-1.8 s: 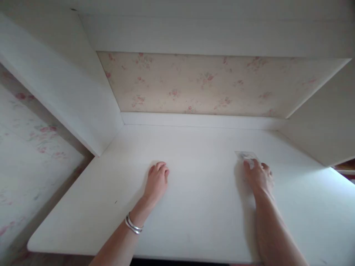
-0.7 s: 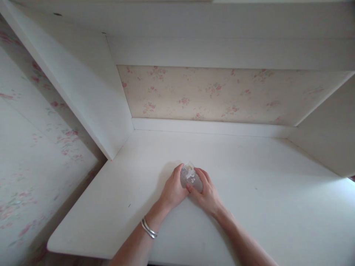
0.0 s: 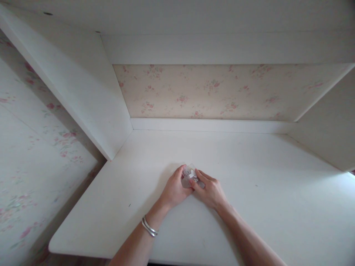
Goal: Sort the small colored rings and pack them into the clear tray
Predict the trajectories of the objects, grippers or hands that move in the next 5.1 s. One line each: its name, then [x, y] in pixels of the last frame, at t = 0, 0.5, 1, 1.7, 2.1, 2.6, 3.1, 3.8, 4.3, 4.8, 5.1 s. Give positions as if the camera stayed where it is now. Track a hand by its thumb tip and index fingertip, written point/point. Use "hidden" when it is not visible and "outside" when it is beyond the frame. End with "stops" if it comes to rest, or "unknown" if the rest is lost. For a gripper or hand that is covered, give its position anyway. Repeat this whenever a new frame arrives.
small clear plastic bag: [191, 175] [191, 176] [201, 168] [199, 161] [200, 163] [200, 161] [197, 168] [190, 168] [193, 168] [194, 167] [195, 171]
bunch of small colored rings: [188, 174] [189, 174] [190, 176] [164, 149] stops
left hand: [194, 188]/[188, 166] [195, 187]/[191, 168] [196, 188]/[189, 166] [167, 154]/[165, 140] [158, 147]/[166, 138] [165, 152]/[167, 137] [201, 176]/[189, 158] [189, 167]/[185, 160] [191, 167]/[185, 159] [195, 173]/[186, 158] [193, 169]/[187, 159]
right hand: [193, 181]/[193, 170] [193, 179]/[193, 171] [209, 167]/[206, 162] [206, 165]/[204, 161] [206, 165]/[204, 161] [206, 165]/[204, 161] [200, 171]/[202, 160] [194, 177]/[195, 164] [204, 167]/[196, 164] [203, 168]/[200, 161] [202, 169]/[201, 161]

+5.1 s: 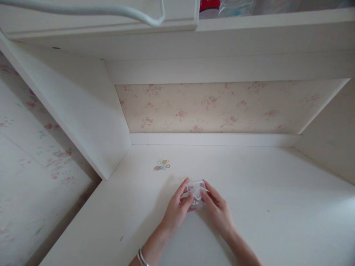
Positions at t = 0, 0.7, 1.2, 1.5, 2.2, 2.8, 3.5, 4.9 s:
small clear plastic bag: [196, 194] [195, 193] [195, 193] [195, 195] [197, 189] [197, 191] [196, 205] [197, 190]
left hand: [194, 193]/[188, 180] [193, 193]/[187, 181] [190, 191]/[188, 183] [191, 191]/[186, 180] [196, 194]/[195, 188] [196, 195]/[195, 190] [191, 191]/[192, 200] [193, 192]/[193, 207]
right hand: [203, 193]/[202, 181] [204, 192]/[202, 181] [203, 192]/[201, 182] [203, 194]/[202, 181] [205, 191]/[205, 178] [204, 197]/[204, 178] [204, 193]/[202, 195] [203, 192]/[201, 181]

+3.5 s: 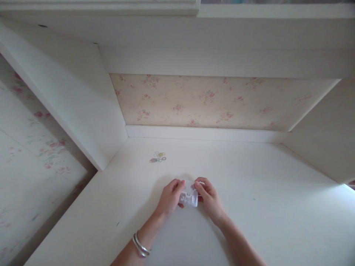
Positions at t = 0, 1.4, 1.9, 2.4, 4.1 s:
small clear plastic bag: [189, 194] [191, 180] [191, 181] [192, 182] [248, 181]
left hand: [185, 181]/[185, 189] [187, 182]/[186, 195] [188, 185]/[186, 197] [189, 188]/[186, 200] [189, 194]/[184, 206]
right hand: [197, 183]/[196, 184] [196, 182]/[195, 173] [196, 182]/[196, 173] [197, 184]/[196, 175] [258, 182]/[257, 183]

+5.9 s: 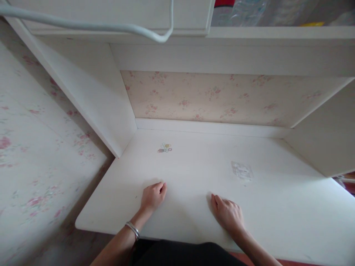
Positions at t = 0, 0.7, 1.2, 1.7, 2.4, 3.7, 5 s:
bunch of small colored rings: [165, 149] [165, 149] [165, 149] [175, 155] [192, 164] [193, 159] [193, 161]
left hand: [165, 184]/[162, 193] [166, 185]/[162, 194] [165, 163]/[164, 159] [173, 150]/[170, 145] [190, 167]/[193, 163] [177, 172]/[179, 173] [178, 176]/[180, 177]
right hand: [213, 198]/[215, 205] [213, 197]/[215, 205] [214, 197]/[216, 205] [214, 196]/[216, 205] [213, 196]/[216, 205] [183, 164]/[183, 159] [191, 147]/[189, 145]

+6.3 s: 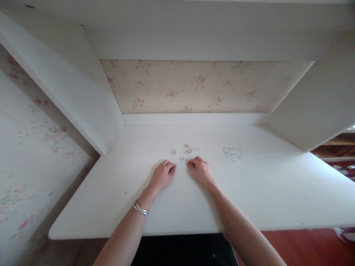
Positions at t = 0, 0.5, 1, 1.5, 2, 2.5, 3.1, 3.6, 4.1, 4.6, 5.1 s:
small dark ring: [188, 161] [188, 162] [171, 169] stops
small blue-gray ring: [181, 159] [181, 159] [181, 159] [181, 159] [183, 158] [176, 158] [174, 168] stops
left hand: [174, 168]/[177, 168] [174, 168]/[176, 167] [164, 157]/[166, 158] [173, 161]/[174, 162] [184, 161]/[184, 161] [176, 158]/[178, 158] [172, 167]/[174, 169] [172, 168]/[174, 170] [164, 165]/[171, 161] [151, 161]/[152, 154] [161, 161]/[164, 158]
right hand: [189, 163]/[188, 164] [189, 163]/[188, 165] [173, 168]/[172, 170] [191, 156]/[189, 157] [192, 156]/[189, 156] [192, 157]/[189, 156] [189, 159]/[186, 159] [189, 160]/[186, 159] [188, 160]/[186, 160] [189, 160]/[186, 161] [187, 161]/[185, 163]

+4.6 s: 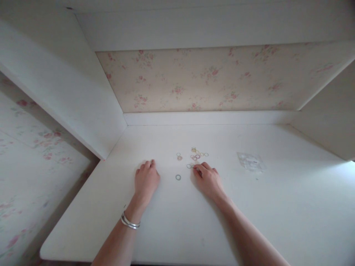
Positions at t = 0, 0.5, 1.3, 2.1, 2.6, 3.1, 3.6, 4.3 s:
small teal ring: [192, 166] [193, 167] [179, 176] stops
small teal ring: [189, 166] [189, 166] [189, 166] [190, 166] [180, 171] [180, 177] stops
left hand: [154, 169]/[155, 160] [164, 169]/[169, 166] [167, 171]/[172, 167] [191, 169]/[191, 171] [178, 172]/[180, 174] [178, 177]/[179, 179] [173, 170]/[174, 172] [173, 169]/[174, 170]
right hand: [197, 170]/[194, 169] [195, 170]/[193, 173] [183, 175]/[180, 178] [206, 159]/[202, 160] [204, 159]/[200, 161] [204, 160]/[200, 161] [205, 161]/[202, 162] [196, 165]/[193, 166]

